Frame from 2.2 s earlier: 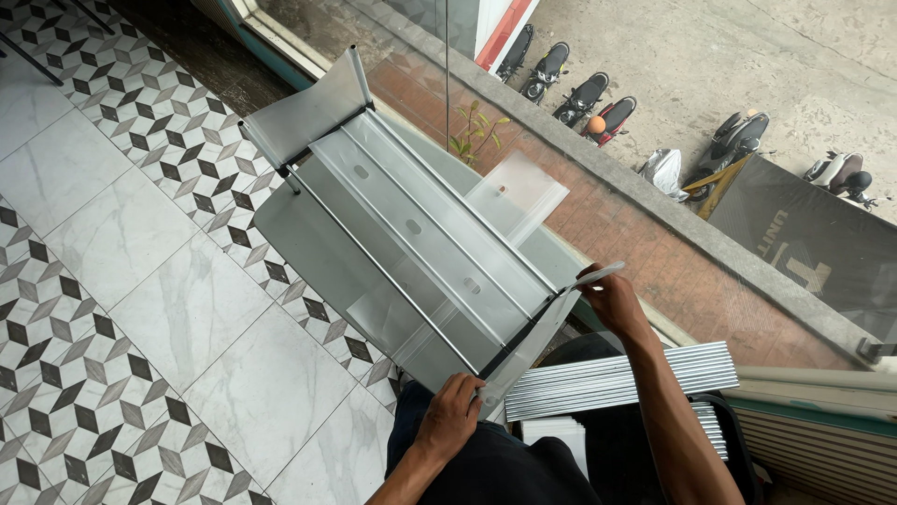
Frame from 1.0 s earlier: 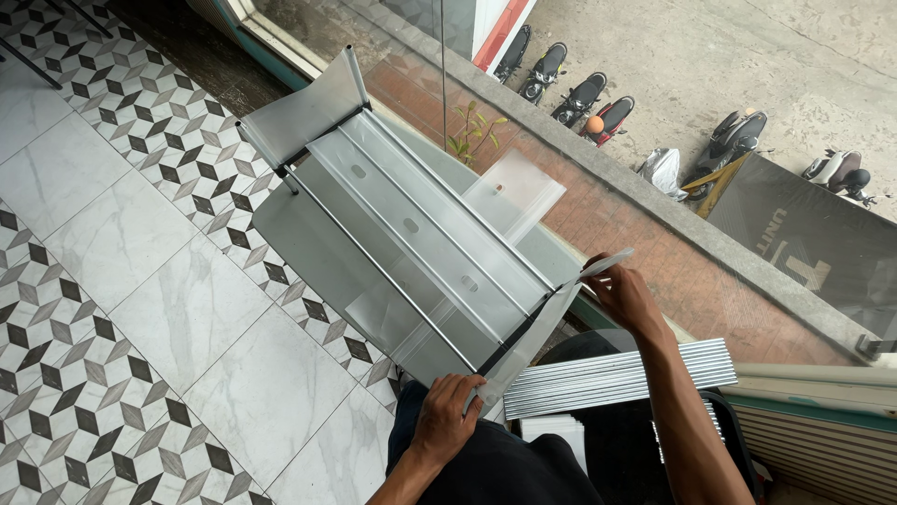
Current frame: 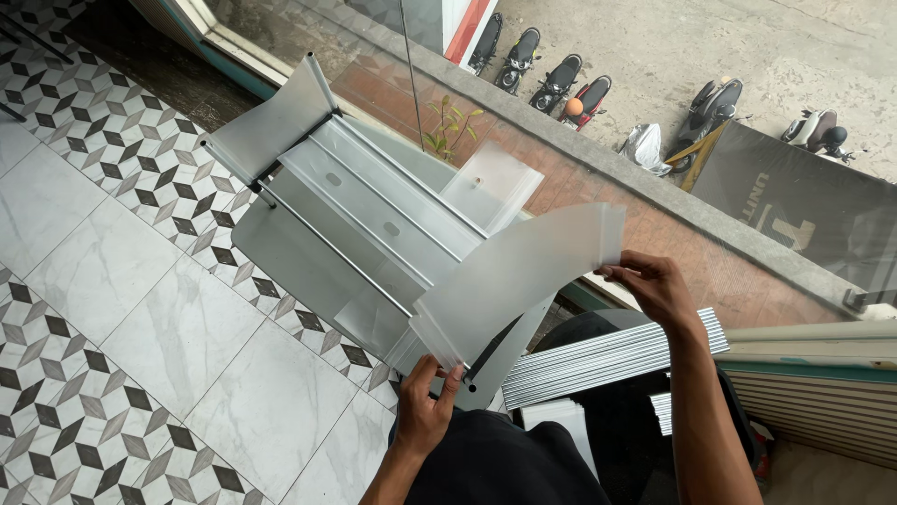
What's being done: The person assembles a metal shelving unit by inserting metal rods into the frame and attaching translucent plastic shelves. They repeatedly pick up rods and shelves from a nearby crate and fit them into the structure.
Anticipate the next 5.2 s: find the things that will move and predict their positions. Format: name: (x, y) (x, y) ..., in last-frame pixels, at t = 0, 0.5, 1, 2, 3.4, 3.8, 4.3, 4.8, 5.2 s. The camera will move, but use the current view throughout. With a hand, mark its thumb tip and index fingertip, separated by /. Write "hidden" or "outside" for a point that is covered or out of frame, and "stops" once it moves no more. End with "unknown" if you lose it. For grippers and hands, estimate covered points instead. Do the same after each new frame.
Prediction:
translucent plastic side panel: (516, 275) (566, 326) (526, 412) (543, 454) (554, 463) (554, 463) (554, 463) hidden hidden
translucent plastic side panel: (272, 125) (272, 125) (272, 125) (272, 125) (272, 125) (272, 125) (272, 125) (269, 122) (256, 144)
metal rack frame with plastic shelf: (388, 236) (388, 236) (388, 236) (388, 236) (388, 236) (388, 236) (388, 236) (300, 187) (377, 238)
left hand: (459, 366)/(458, 365) (459, 332)/(463, 334) (438, 385)/(453, 371) (487, 416)/(503, 404) (385, 454)/(394, 444) (311, 419)/(322, 410) (231, 336)/(243, 329) (209, 141)/(203, 129) (204, 181)/(202, 183)
right hand: (608, 275)/(603, 264) (608, 402)/(605, 386) (533, 493)/(546, 487) outside outside (423, 450)/(422, 447) (343, 341)/(347, 338) (400, 300)/(387, 305) (401, 314)/(385, 336)

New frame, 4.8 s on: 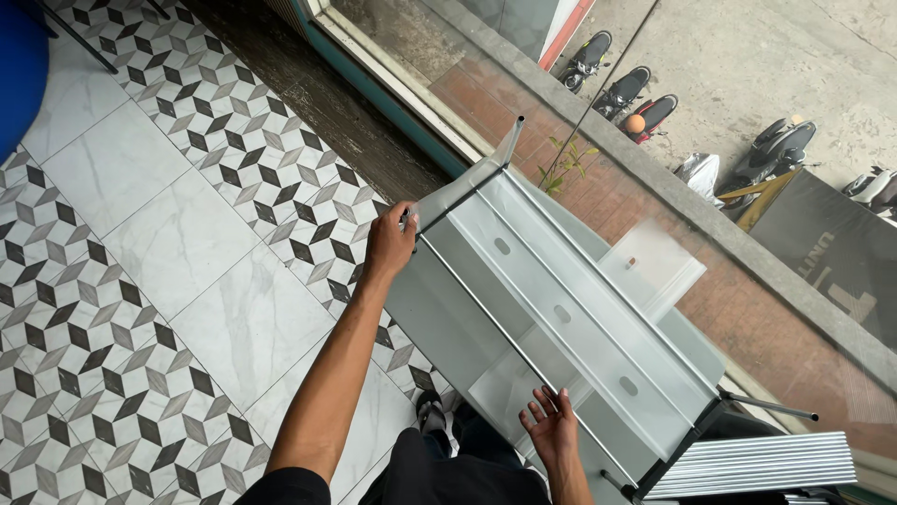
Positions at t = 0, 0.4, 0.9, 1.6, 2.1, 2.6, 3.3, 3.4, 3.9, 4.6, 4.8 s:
translucent plastic side panel: (462, 187) (440, 204) (453, 204) (483, 224) (473, 217) (459, 203) (460, 200) (461, 197) (459, 192) stops
left hand: (416, 212)/(410, 197) (400, 251)/(393, 248) (411, 261)/(406, 255) (417, 270)/(417, 261) (413, 266)/(413, 262) (402, 263)/(398, 256) (404, 257)/(400, 259) (406, 258)/(400, 261) (403, 252)/(400, 253) (403, 251)/(400, 243) (401, 249)/(398, 240)
right hand: (564, 387)/(544, 385) (566, 404)/(547, 424) (527, 239)/(522, 238) (504, 170)/(502, 166) (501, 168)/(496, 168) (488, 165)/(487, 163) (494, 164)/(491, 162) (494, 162)/(492, 159) (493, 155)/(492, 155) (495, 158)/(495, 155) (496, 152)/(494, 148)

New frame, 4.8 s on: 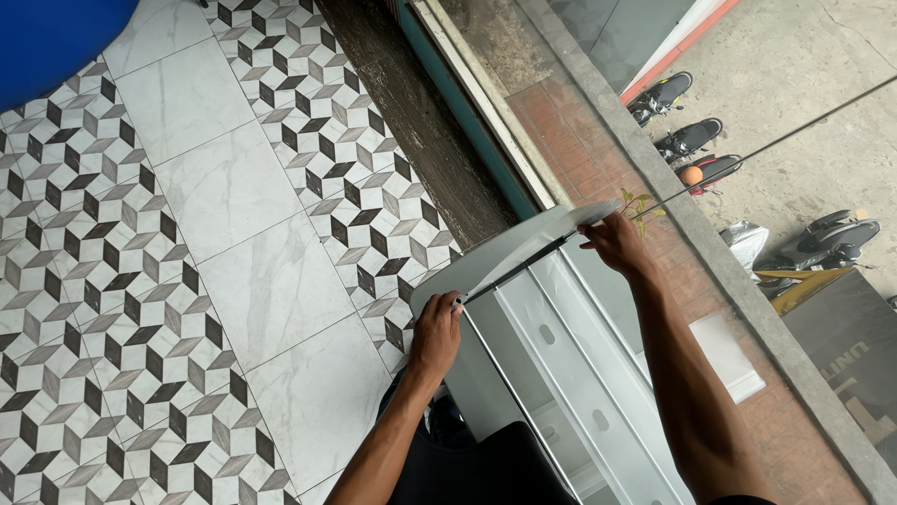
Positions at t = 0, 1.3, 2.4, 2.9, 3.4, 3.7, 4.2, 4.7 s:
translucent plastic side panel: (530, 247) (540, 239) (545, 363) outside outside outside outside outside
left hand: (460, 307)/(458, 295) (462, 301)/(457, 286) (454, 354)/(455, 340) (457, 439)/(469, 424) outside outside outside outside
right hand: (583, 228)/(581, 220) (594, 217)/(593, 205) (587, 454)/(594, 419) outside outside outside outside outside

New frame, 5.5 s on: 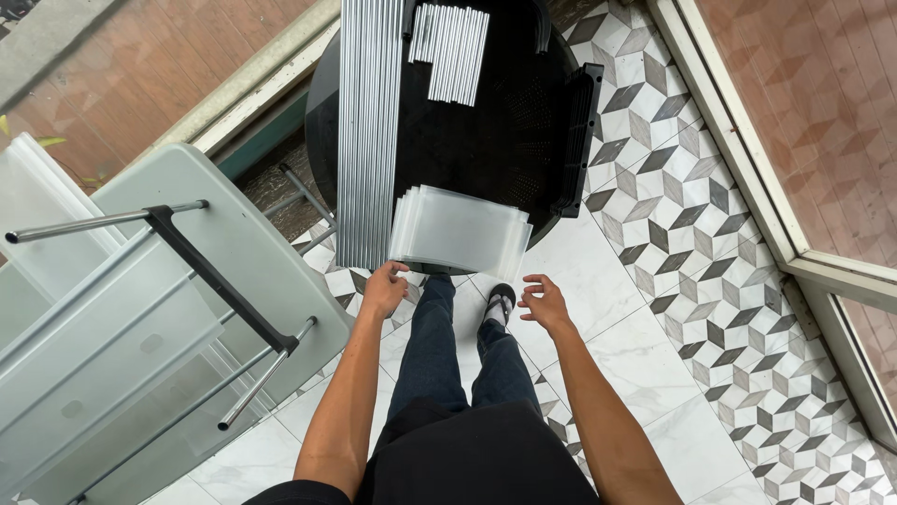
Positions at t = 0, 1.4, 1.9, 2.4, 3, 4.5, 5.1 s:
short metal rod: (254, 389) (254, 389) (238, 398) outside outside (133, 470) (173, 468)
metal rack frame with plastic shelf: (77, 407) (77, 407) (77, 407) outside outside (74, 387) (98, 382)
left hand: (403, 281)/(406, 270) (334, 500)/(339, 483) (259, 503)/(266, 486) (226, 488)/(201, 450) (147, 487)/(162, 453) (243, 371)/(249, 356) (266, 364)/(261, 332)
right hand: (524, 297)/(524, 281) (299, 425)/(295, 380) (234, 391)/(250, 374) (134, 477)/(168, 475) outside/(90, 468) (185, 377)/(229, 392) (234, 403)/(242, 346)

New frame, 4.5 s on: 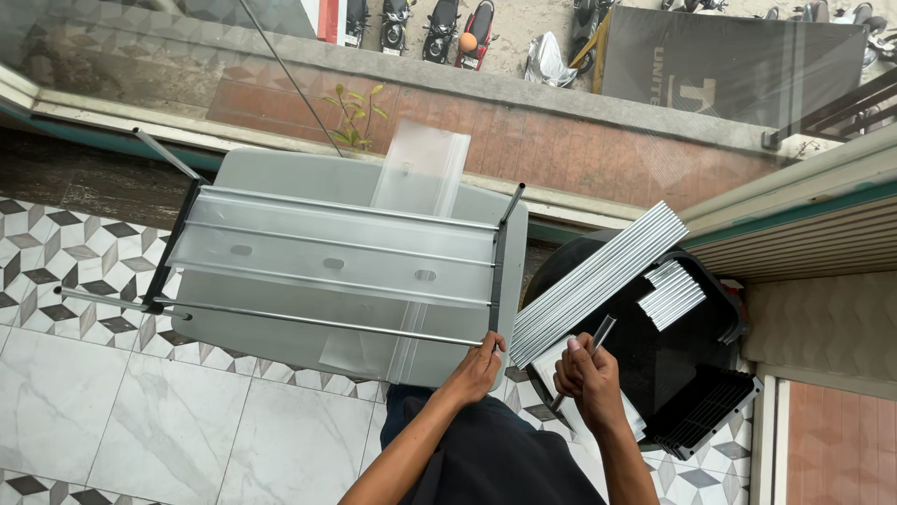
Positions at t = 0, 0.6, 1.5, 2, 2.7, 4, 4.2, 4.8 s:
short metal rod: (582, 363) (554, 382) (662, 416) (675, 360) (675, 322) (691, 319) stops
metal rack frame with plastic shelf: (334, 268) (335, 274) (351, 274) stops
left hand: (496, 353)/(500, 348) (496, 360)/(506, 340) (553, 415)/(559, 420) (624, 406)/(628, 410) (561, 403)/(565, 407) (526, 441)/(532, 441) (509, 448)/(515, 451) (414, 414)/(425, 409)
right hand: (575, 339)/(581, 363) (553, 370)/(563, 344) (662, 427)/(654, 407) (675, 364)/(678, 362) (676, 325)/(685, 326) (637, 383)/(643, 368) (611, 390)/(611, 373) (545, 345)/(544, 334)

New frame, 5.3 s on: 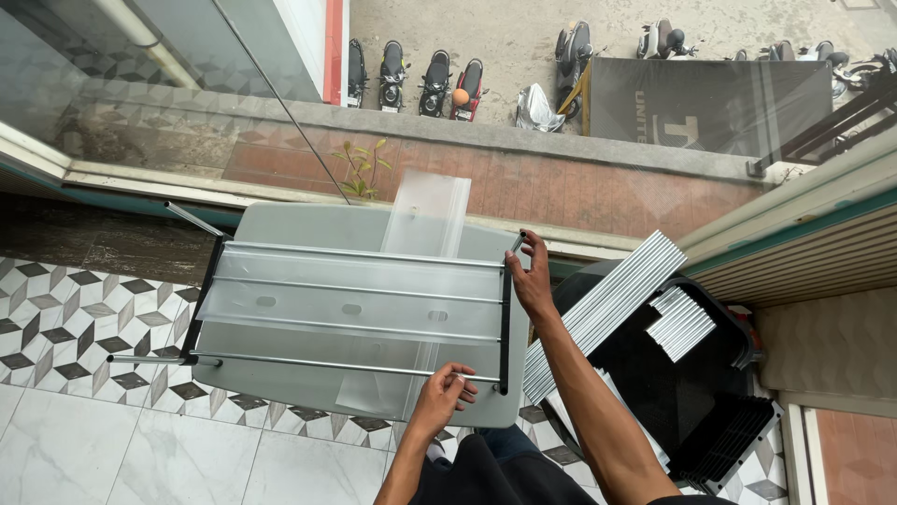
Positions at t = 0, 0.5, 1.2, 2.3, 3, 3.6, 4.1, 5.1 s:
short metal rod: (517, 244) (499, 241) (500, 252) (509, 269) (515, 278) (515, 272) (562, 235) (559, 408)
metal rack frame with plastic shelf: (352, 311) (328, 314) (328, 305) (330, 303) (333, 301) (333, 295) (336, 295) (357, 285)
left hand: (460, 377)/(472, 374) (489, 322)/(480, 294) (502, 299)/(495, 282) (495, 298)/(490, 277) (497, 308)/(494, 281) (502, 300)/(495, 280) (508, 288)/(499, 268) (506, 401)/(515, 401)
right hand: (509, 254)/(523, 235) (490, 241)/(494, 255) (486, 243)/(498, 270) (489, 260)/(499, 280) (503, 256)/(499, 287) (490, 257)/(502, 287) (549, 229)/(556, 233) (560, 413)/(549, 391)

